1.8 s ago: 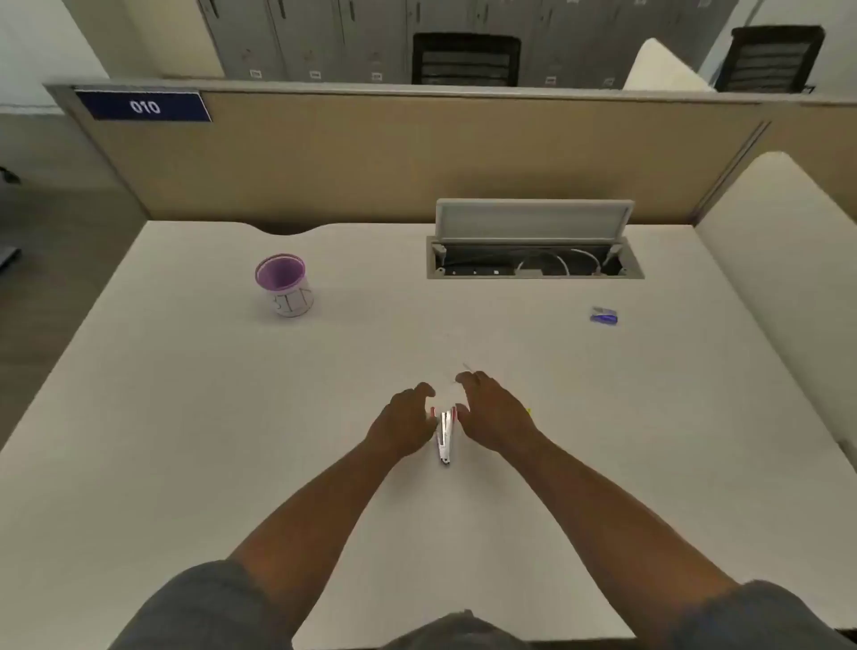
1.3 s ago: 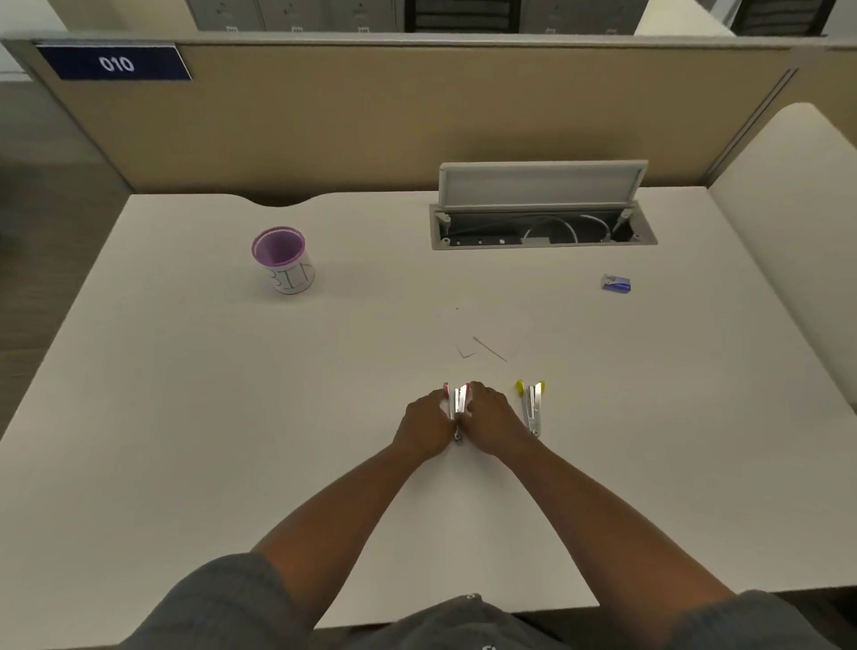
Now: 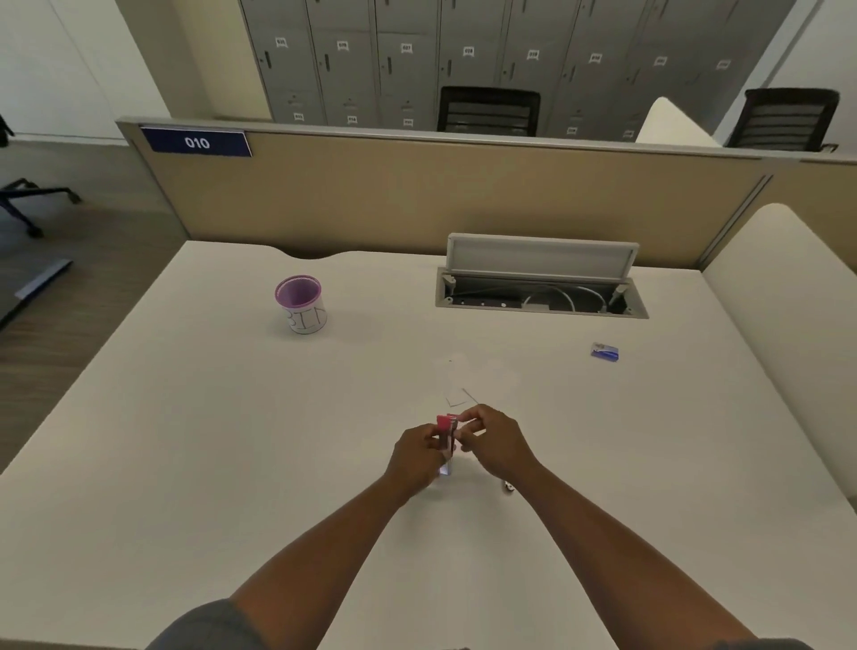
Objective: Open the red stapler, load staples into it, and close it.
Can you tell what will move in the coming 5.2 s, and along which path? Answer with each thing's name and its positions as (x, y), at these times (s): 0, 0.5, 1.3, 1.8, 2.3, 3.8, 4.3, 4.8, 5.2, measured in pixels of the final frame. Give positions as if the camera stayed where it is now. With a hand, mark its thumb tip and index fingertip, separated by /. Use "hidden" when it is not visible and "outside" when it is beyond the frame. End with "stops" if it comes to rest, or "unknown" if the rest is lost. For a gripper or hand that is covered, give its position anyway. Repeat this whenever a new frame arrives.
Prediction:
red stapler: (445, 441) (445, 435) (452, 435) (453, 436) (459, 437) (433, 418) (436, 432) (442, 436) (444, 437)
left hand: (446, 457)/(456, 440) (441, 445)/(456, 433) (451, 442)/(440, 426) (450, 434)/(446, 430) (456, 421)/(448, 426) (419, 399)/(425, 394) (434, 411)/(443, 412) (442, 416)/(454, 416) (443, 422)/(455, 418)
right hand: (459, 434)/(461, 424) (455, 424)/(461, 410) (460, 422)/(457, 405) (453, 422)/(448, 405) (456, 423)/(453, 416) (459, 469)/(476, 459) (451, 436)/(460, 437) (463, 393)/(450, 379) (455, 405)/(446, 403)

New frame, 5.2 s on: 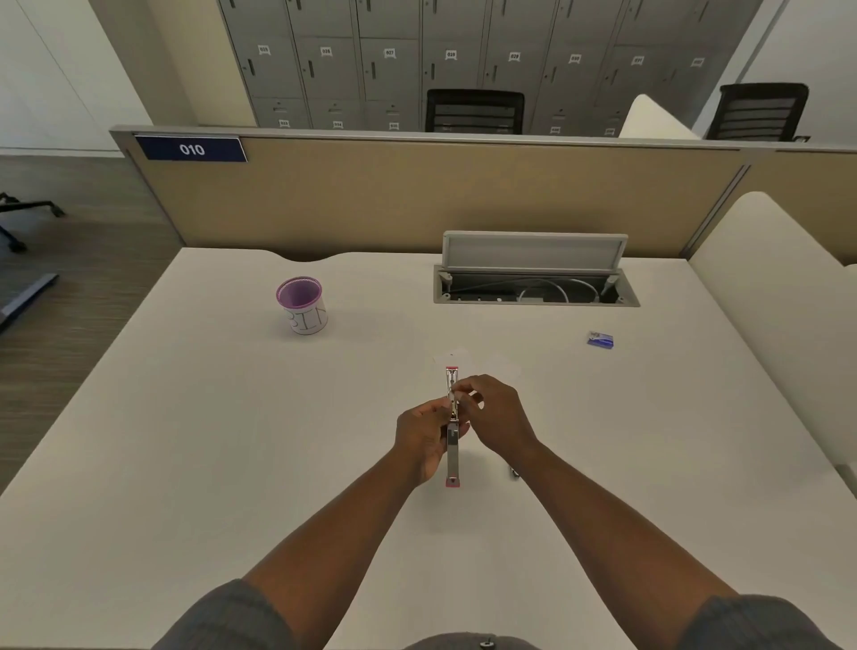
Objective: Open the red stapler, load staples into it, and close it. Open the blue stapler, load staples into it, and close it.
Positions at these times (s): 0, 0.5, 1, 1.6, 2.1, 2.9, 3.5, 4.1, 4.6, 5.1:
red stapler: (453, 426) (454, 425) (440, 427) (447, 440) (453, 444) stops
small blue staple box: (600, 340) (600, 340) (600, 340) (600, 340) (600, 340) (561, 358) (526, 373) (478, 406) (475, 412) (469, 411)
left hand: (451, 411)/(462, 407) (458, 410)/(461, 406) (438, 422)/(436, 419) (442, 442)/(426, 454) (420, 419)/(412, 401) (425, 421)/(414, 394) (439, 392)/(441, 383) (477, 397)/(475, 402) (461, 411)/(458, 417) (457, 415)/(457, 418)
right hand: (462, 394)/(453, 393) (457, 402)/(455, 396) (469, 450)/(467, 444) (473, 434)/(464, 433) (539, 372)/(530, 364) (597, 349)/(583, 335) (532, 374)/(525, 365) (491, 408)/(484, 392) (491, 413)/(488, 408) (480, 415)/(488, 410)

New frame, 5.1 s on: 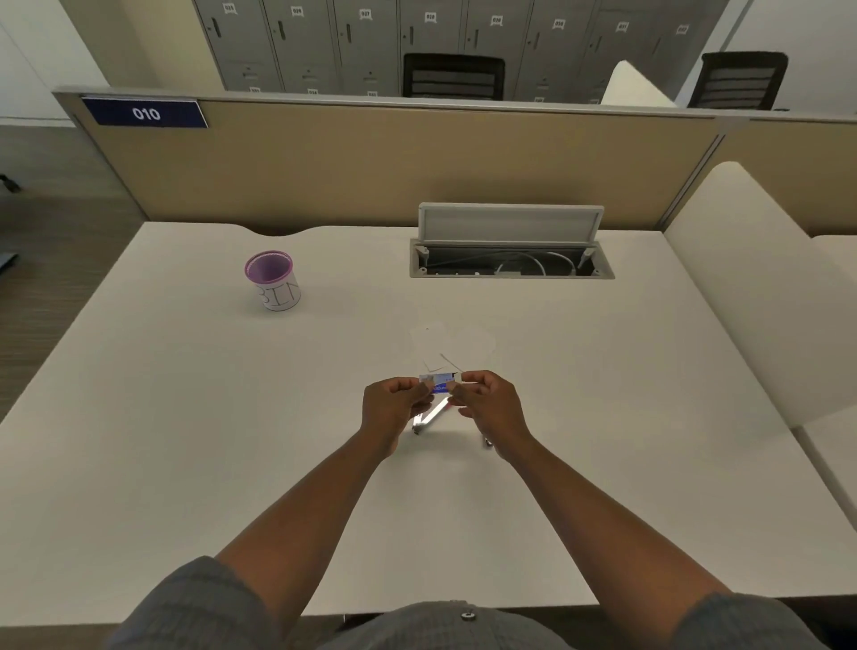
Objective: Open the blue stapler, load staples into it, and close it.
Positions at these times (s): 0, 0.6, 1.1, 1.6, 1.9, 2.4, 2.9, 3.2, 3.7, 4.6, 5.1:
left hand: (429, 386)/(429, 389) (429, 376)/(430, 380) (435, 384)/(427, 385) (431, 382)/(424, 383) (424, 386)/(419, 386) (423, 384)/(418, 383) (424, 380)/(418, 380) (427, 381)/(420, 381) (425, 379)/(418, 379) (426, 379)/(418, 377) (424, 381)/(415, 368)

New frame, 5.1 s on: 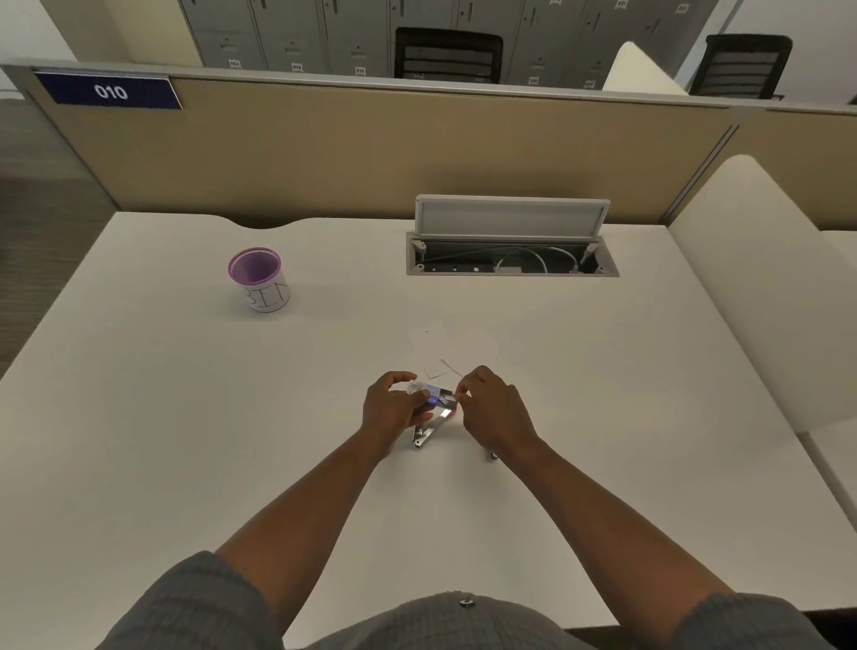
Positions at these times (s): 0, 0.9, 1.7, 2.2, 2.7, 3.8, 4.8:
small blue staple box: (431, 395) (426, 388) (432, 391) (436, 391) (444, 396) (551, 296) (546, 303)
left hand: (426, 394)/(417, 379) (417, 393)/(413, 388) (431, 390)/(431, 385) (442, 391)/(438, 384) (442, 392)/(438, 385) (399, 393)/(382, 366) (428, 406)/(408, 404)
right hand: (473, 400)/(462, 397) (465, 408)/(457, 403) (456, 390)/(450, 388) (454, 392)/(447, 391) (444, 406)/(440, 383) (556, 305)/(556, 291) (481, 360)/(477, 354)

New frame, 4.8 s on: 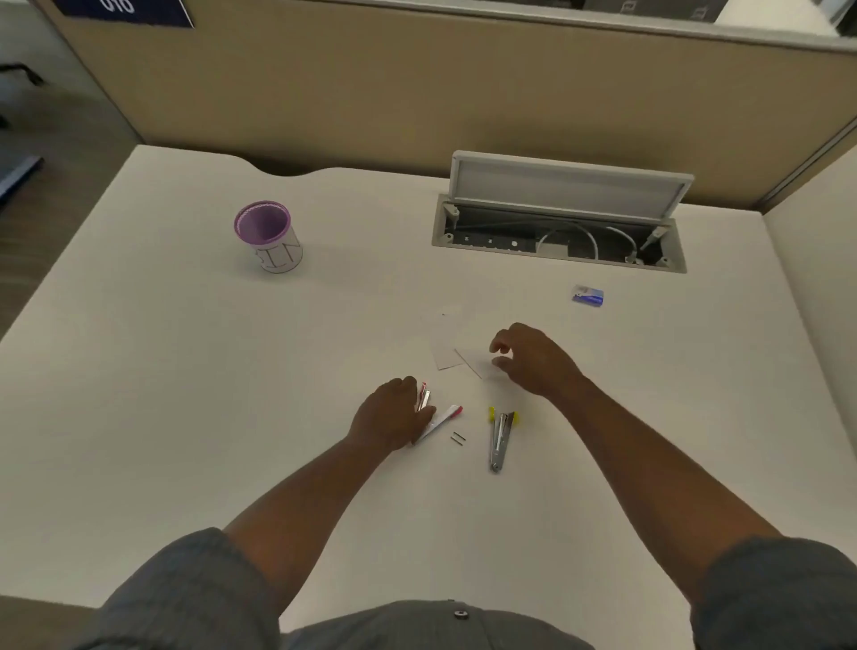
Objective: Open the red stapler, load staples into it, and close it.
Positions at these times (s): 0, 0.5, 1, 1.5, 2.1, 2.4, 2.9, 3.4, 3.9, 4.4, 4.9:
strip of staples: (458, 438) (458, 438) (458, 438) (458, 438) (458, 438) (458, 438) (458, 438) (458, 438) (458, 438) (460, 424) (463, 408)
left hand: (430, 404)/(409, 396) (418, 402)/(409, 400) (417, 371)/(421, 379) (432, 403)/(449, 401) (431, 410)/(452, 415) (430, 409)/(451, 412) (435, 412)/(452, 411) (430, 408)/(446, 414) (421, 413)/(432, 408) (416, 409)/(428, 406) (422, 416)/(437, 416)
right hand: (497, 360)/(495, 351) (454, 410)/(445, 403) (434, 475)/(453, 458) (410, 495)/(429, 473) (457, 383)/(451, 368) (453, 379)/(443, 363) (448, 386)/(445, 391) (439, 407)/(442, 409) (464, 411)/(456, 408) (457, 435)/(450, 429) (460, 412)/(454, 406)

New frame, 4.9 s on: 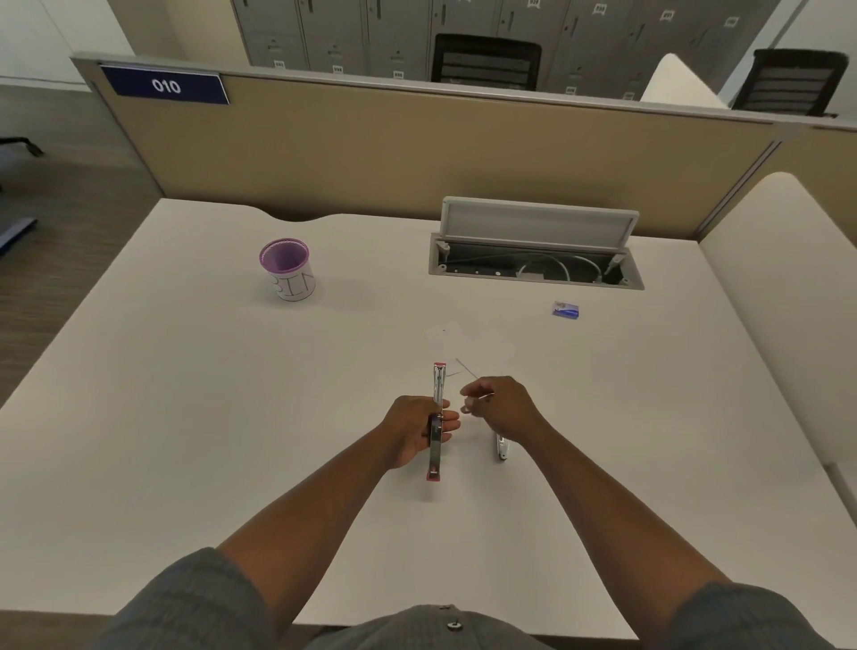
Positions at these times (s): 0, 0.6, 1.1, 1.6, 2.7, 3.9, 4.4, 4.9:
red stapler: (437, 421) (455, 424) (457, 427) (455, 428) (458, 427) (455, 426) (455, 401) (454, 392)
left hand: (437, 407)/(449, 409) (454, 413)/(468, 412) (455, 416)/(471, 413) (456, 416)/(468, 416) (459, 417)/(475, 418) (468, 406)/(472, 411) (436, 424)/(461, 407) (443, 427)/(466, 405)
right hand: (470, 402)/(464, 398) (465, 387)/(460, 387) (463, 394)/(459, 397) (464, 393)/(459, 397) (463, 399)/(463, 384) (475, 366)/(467, 392) (483, 414)/(455, 391) (451, 410)/(457, 391)

